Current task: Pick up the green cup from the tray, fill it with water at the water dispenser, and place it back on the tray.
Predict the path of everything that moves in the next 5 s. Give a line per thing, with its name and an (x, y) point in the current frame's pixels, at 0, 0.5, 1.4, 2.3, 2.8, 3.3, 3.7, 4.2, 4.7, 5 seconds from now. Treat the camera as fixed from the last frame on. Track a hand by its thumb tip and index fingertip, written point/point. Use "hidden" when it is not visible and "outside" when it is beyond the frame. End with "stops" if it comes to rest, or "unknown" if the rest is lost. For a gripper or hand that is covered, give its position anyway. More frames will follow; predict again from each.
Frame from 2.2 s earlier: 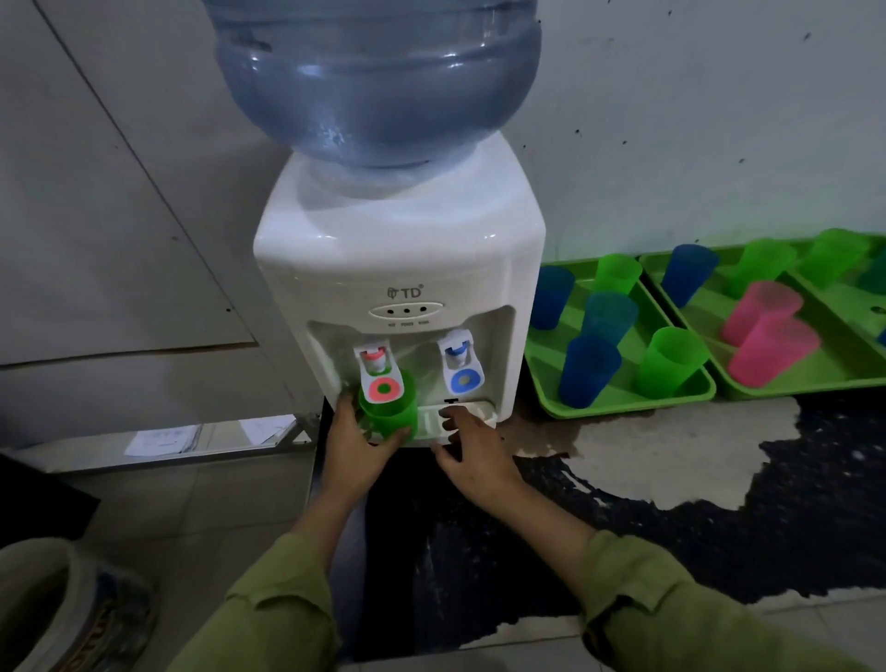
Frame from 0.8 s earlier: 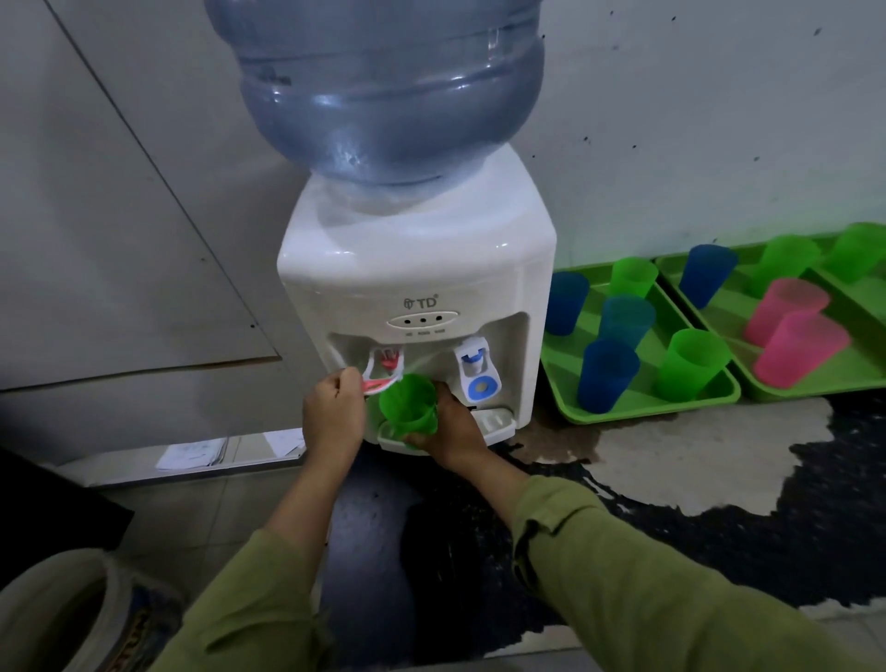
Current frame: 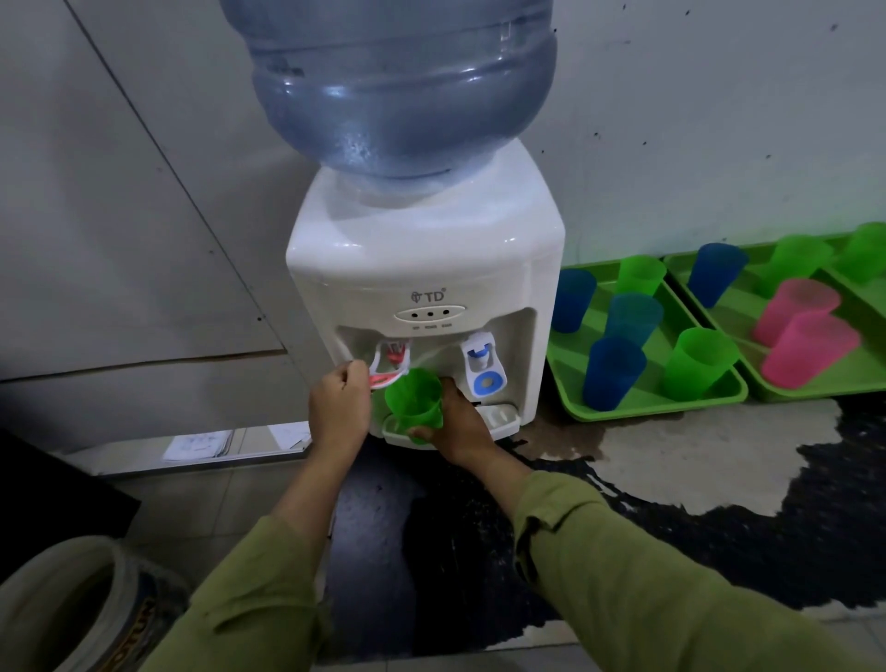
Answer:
green plastic cup: (414, 402) (414, 402) (415, 400) (418, 403) (419, 404) (428, 423) (494, 467) (717, 448) outside outside
red and white tap lever: (386, 374) (386, 375) (385, 375) (390, 392) (406, 388) stops
left hand: (357, 367)/(367, 390) (356, 368)/(364, 391) (355, 368)/(361, 394) (370, 384)/(376, 405) (381, 384)/(384, 392) (389, 420)/(389, 424) (440, 466)/(442, 462) (644, 449)/(645, 445) (808, 406)/(789, 378) (812, 415)/(778, 373)
right hand: (408, 430)/(431, 380) (407, 431)/(431, 381) (407, 430)/(433, 383) (407, 430)/(431, 383) (402, 424)/(429, 387) (417, 452)/(438, 416) (482, 496)/(500, 445) (696, 478)/(717, 434) (879, 420)/outside outside

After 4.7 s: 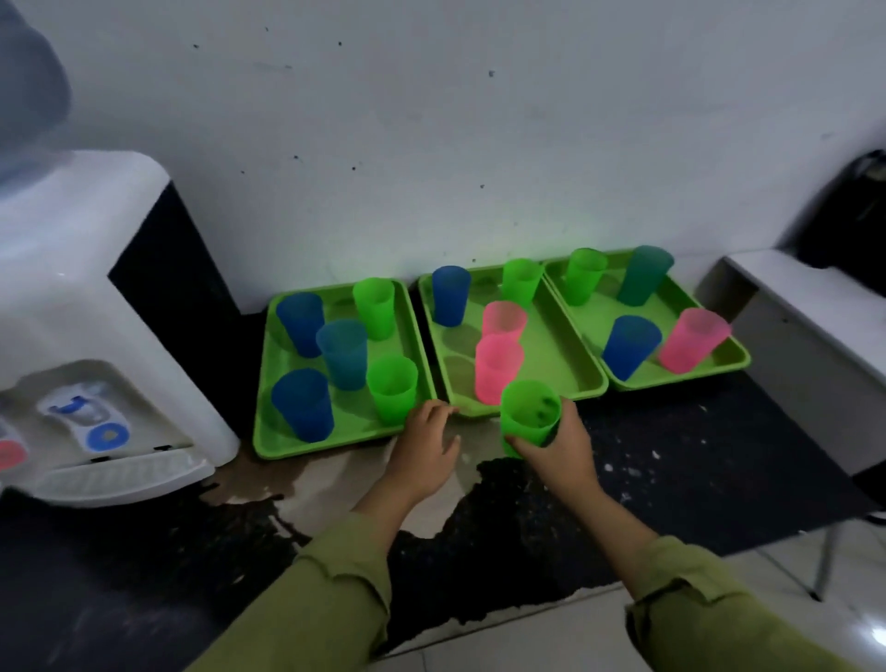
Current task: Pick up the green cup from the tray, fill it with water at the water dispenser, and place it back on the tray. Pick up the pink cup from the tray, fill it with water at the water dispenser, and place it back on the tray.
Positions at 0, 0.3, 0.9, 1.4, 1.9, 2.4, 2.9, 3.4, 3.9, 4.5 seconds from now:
green plastic cup: (529, 416) (566, 364) (555, 360) (547, 365) stops
pink plastic cup: (503, 323) (503, 323) (503, 323) (503, 323) (495, 321) (493, 292) (374, 331) (226, 398) (164, 497) (133, 473)
left hand: (457, 431)/(453, 403) (477, 436)/(462, 395) (476, 441)/(462, 398) (473, 421)/(459, 390) (468, 421)/(458, 388) (465, 427)/(464, 400) (379, 367)/(346, 313) (216, 447)/(198, 389) (49, 500)/(46, 488) (41, 499)/(39, 475)
right hand: (506, 441)/(539, 406) (539, 382)/(576, 354) (535, 375)/(571, 354) (542, 331)/(574, 314) (477, 322)/(509, 300) (479, 291)/(506, 262) (346, 320)/(376, 283) (185, 427)/(229, 356) (98, 531)/(171, 460) (68, 495)/(141, 440)

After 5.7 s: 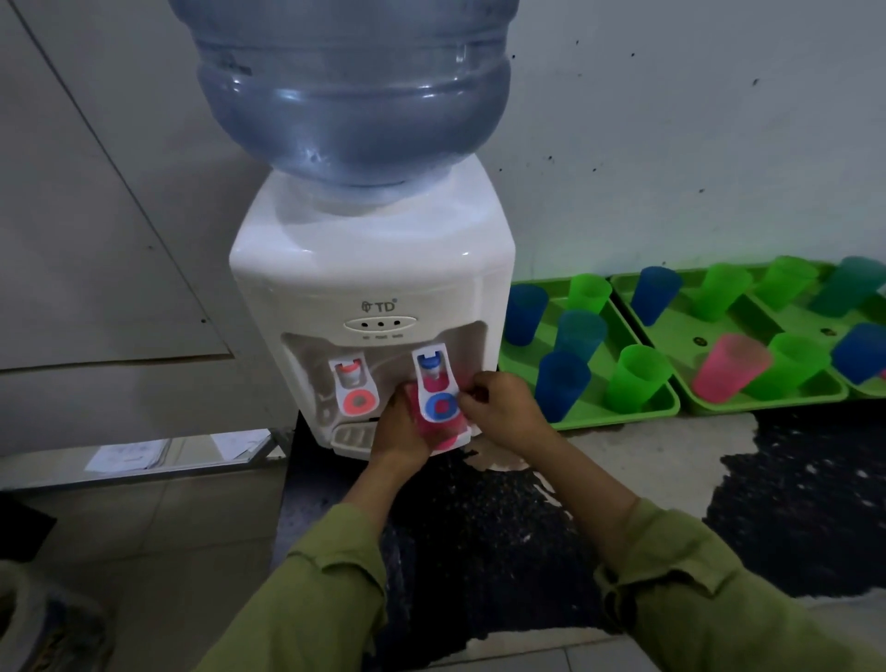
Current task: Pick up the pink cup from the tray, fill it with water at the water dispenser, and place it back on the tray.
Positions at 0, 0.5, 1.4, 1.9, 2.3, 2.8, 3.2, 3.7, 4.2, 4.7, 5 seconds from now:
pink plastic cup: (439, 418) (440, 409) (442, 410) (441, 410) (440, 409) (438, 409) (440, 409) (439, 410) (439, 412) (449, 419) (451, 434)
blue and white tap lever: (440, 402) (456, 370) (443, 380) (443, 380) (443, 380) (443, 380) (443, 380) (445, 379) (440, 396) stops
left hand: (463, 417)/(436, 395) (456, 435)/(423, 387) (453, 432)/(423, 385) (454, 431)/(422, 384) (454, 433)/(422, 386) (452, 433)/(424, 391) (457, 433)/(424, 390) (454, 431)/(421, 390) (455, 432)/(426, 395) (459, 442)/(435, 403) (468, 457)/(437, 418)
right hand: (460, 395)/(462, 404) (477, 353)/(486, 371) (479, 337)/(492, 292) (479, 337)/(493, 292) (478, 335)/(493, 292) (478, 333)/(492, 293) (481, 335)/(489, 309) (451, 354)/(474, 380) (452, 392)/(464, 408) (496, 401)/(497, 402) (515, 448)/(519, 441)

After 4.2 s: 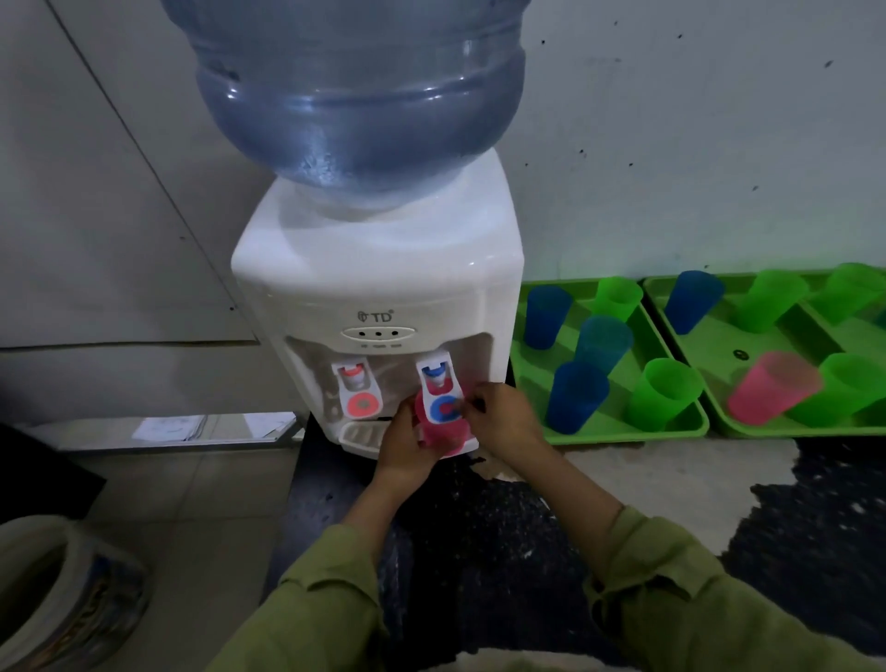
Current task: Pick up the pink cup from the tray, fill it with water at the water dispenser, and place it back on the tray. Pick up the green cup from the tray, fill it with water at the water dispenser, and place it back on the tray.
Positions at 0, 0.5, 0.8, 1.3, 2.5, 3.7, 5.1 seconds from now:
pink plastic cup: (444, 420) (452, 426) (452, 441) (523, 467) (770, 318) (765, 336) (765, 336)
green plastic cup: (768, 299) (768, 299) (768, 299) (768, 299) (768, 299) (771, 296) (550, 373)
left hand: (459, 441)/(433, 400) (463, 451)/(441, 410) (471, 468)/(441, 425) (543, 496)/(513, 447) (799, 330)/(759, 292) (784, 322)/(748, 290) (569, 410)/(537, 349)
right hand: (456, 401)/(468, 419) (503, 413)/(505, 414) (520, 462)/(527, 454) (596, 471)/(604, 447) (849, 326)/(839, 322) (775, 300)/(795, 272) (545, 346)/(567, 299)

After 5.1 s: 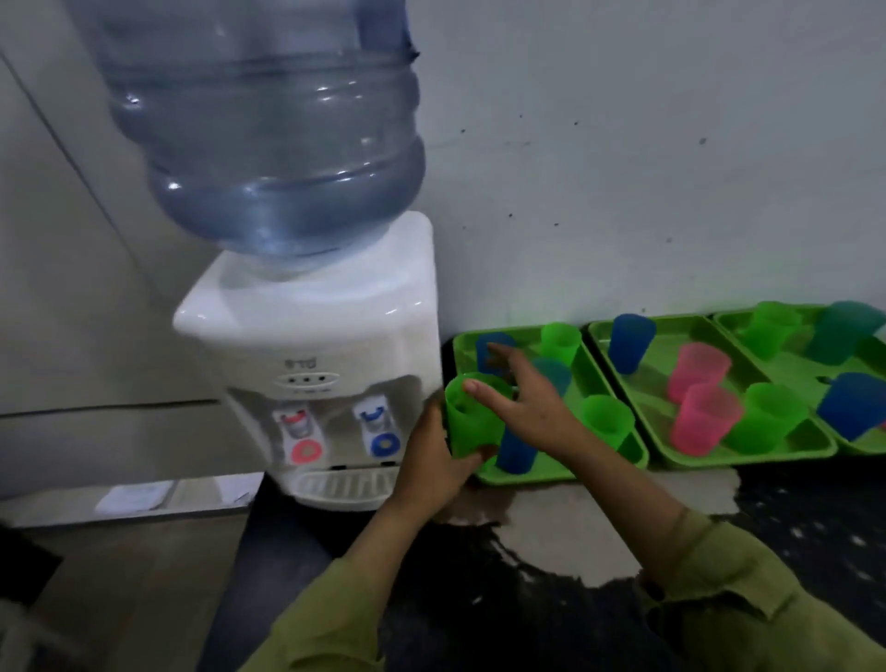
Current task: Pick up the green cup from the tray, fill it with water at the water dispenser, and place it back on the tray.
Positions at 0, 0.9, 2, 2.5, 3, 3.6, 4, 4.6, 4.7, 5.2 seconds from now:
green plastic cup: (478, 413) (333, 496) (314, 474) (329, 470) (325, 471) (324, 469) (328, 467) stops
red and white tap lever: (306, 446) (306, 446) (306, 446) (306, 452) (282, 448) (300, 432) stops
left hand: (494, 447)/(462, 391) (344, 514)/(311, 480) (284, 497)/(273, 451) (296, 454)/(275, 473) (259, 449)/(243, 480) (242, 411)/(198, 379) (241, 391)/(213, 340) stops
right hand: (461, 386)/(487, 343) (382, 389)/(427, 332) (333, 526)/(367, 490) (288, 492)/(331, 455) (288, 498)/(333, 455) (289, 498)/(333, 455) (296, 497)/(336, 455) stops

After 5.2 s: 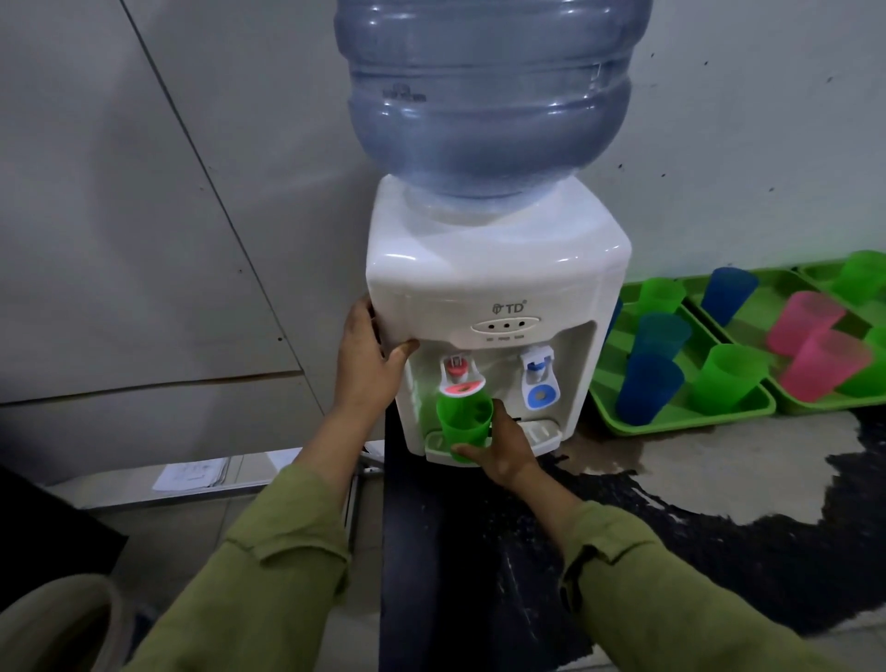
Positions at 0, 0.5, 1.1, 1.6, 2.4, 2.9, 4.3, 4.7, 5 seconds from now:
green plastic cup: (465, 423) (464, 422) (464, 421) (464, 422) (465, 426) (469, 425) (847, 468) (845, 329) (848, 260)
red and white tap lever: (462, 385) (462, 385) (462, 385) (462, 385) (464, 401) (464, 403) (475, 404) (475, 404) hidden
left hand: (417, 340)/(381, 297) (418, 341)/(380, 295) (417, 340)/(381, 297) (411, 351)/(383, 328) (461, 400)/(438, 411) (450, 403)/(447, 405) outside/(830, 426) (876, 335)/(812, 301) (877, 252)/(810, 225)
right hand: (452, 449)/(479, 410) (451, 449)/(478, 409) (452, 448)/(480, 410) (452, 448)/(480, 410) (451, 450)/(479, 409) (453, 448)/(479, 409) (828, 500)/(819, 434) (882, 374)/(884, 320) outside

